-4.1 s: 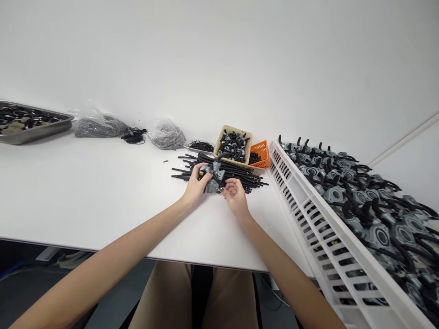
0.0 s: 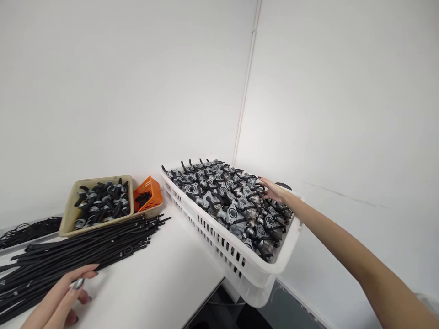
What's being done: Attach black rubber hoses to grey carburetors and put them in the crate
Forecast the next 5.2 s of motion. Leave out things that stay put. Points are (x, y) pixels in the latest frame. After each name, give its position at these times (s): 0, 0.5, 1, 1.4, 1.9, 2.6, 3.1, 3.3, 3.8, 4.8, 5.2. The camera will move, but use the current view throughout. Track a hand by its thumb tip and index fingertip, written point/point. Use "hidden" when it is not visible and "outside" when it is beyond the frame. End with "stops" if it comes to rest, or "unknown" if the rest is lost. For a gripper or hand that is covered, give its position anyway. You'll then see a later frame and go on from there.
small metal cap with black rubber elbow: hidden hidden hidden hidden hidden (129, 208) (124, 197) (111, 218) (77, 285) (70, 288) (70, 288)

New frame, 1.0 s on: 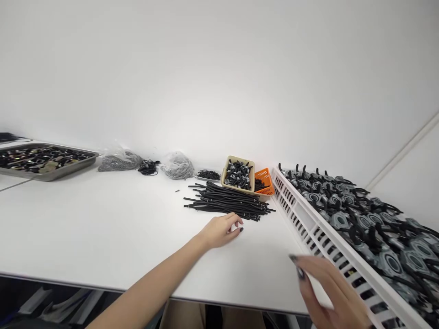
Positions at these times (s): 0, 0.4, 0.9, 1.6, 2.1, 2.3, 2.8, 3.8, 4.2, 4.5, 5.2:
small metal cap with black rubber elbow: hidden hidden hidden (249, 183) (255, 175) (253, 186) (234, 214) stops
left hand: (239, 230)/(242, 226) (238, 229)/(241, 226) (238, 231)/(241, 228) (235, 230)/(240, 227) (235, 228)/(239, 227) (233, 219)/(235, 215) (232, 215)/(232, 215) (228, 215)/(231, 217) (230, 218)/(232, 216) stops
right hand: (292, 260)/(283, 251) (253, 187)/(249, 186) (250, 186)/(248, 188) (252, 187)/(248, 185) (257, 172)/(256, 174) (254, 178)/(254, 182) (236, 210)/(237, 214) (233, 214)/(231, 211) stops

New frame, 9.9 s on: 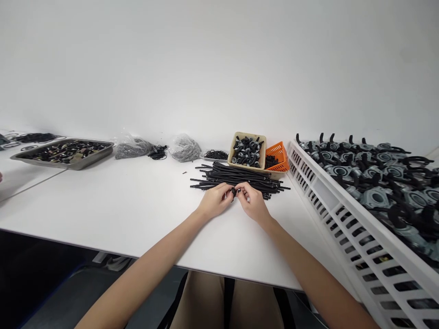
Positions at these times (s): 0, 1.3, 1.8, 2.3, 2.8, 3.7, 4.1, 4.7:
left hand: (231, 192)/(236, 194) (231, 190)/(233, 184) (232, 188)/(232, 183) (233, 189)/(235, 186) (237, 195)/(239, 191) (234, 193)/(238, 188) (234, 193)/(238, 188) (232, 189)/(233, 186)
right hand: (240, 192)/(235, 190) (239, 192)/(236, 189) (241, 191)/(238, 185) (238, 190)/(237, 184) (238, 190)/(238, 182) (238, 187)/(245, 177) (238, 188)/(244, 179) (240, 192)/(241, 181)

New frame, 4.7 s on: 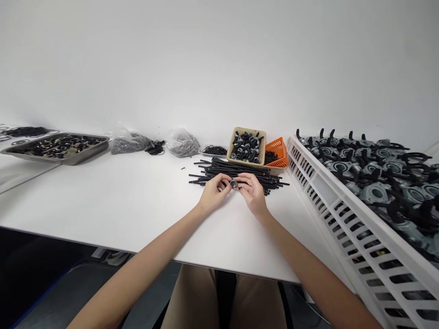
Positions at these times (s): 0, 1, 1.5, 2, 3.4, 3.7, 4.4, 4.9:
right hand: (239, 188)/(240, 176) (237, 190)/(237, 178) (245, 182)/(248, 173) (244, 179)/(245, 175) (237, 187)/(231, 182) stops

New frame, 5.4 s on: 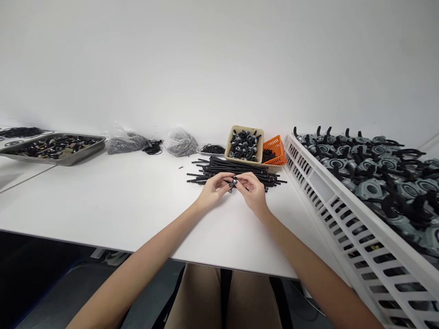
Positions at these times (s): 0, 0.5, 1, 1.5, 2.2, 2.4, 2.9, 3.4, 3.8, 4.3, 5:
small metal cap with black rubber elbow: (233, 184) (230, 186) (229, 187) (229, 187) (230, 186) (240, 182) (234, 190) (233, 192) (234, 188) (251, 180) (244, 179)
bare grey carburetor: hidden hidden hidden (126, 174) (126, 174) (126, 174) (124, 175) (123, 176) (194, 207) (237, 193) (231, 192)
left hand: (234, 184)/(234, 176) (232, 189)/(236, 179) (231, 190)/(233, 183) (230, 190)/(233, 183) (229, 189)/(233, 177) (228, 188)/(232, 176) (124, 186)/(113, 191) (118, 187)/(115, 190) (194, 201)/(186, 206) (241, 205)/(239, 180) (238, 194)/(232, 182)
right hand: (235, 182)/(233, 179) (234, 186)/(231, 186) (233, 186)/(230, 187) (233, 186)/(230, 187) (235, 184)/(232, 182) (242, 178)/(240, 176) (235, 184)/(233, 184) (234, 185)/(233, 184) (237, 182)/(235, 180) (254, 171)/(251, 171) (243, 176)/(241, 174)

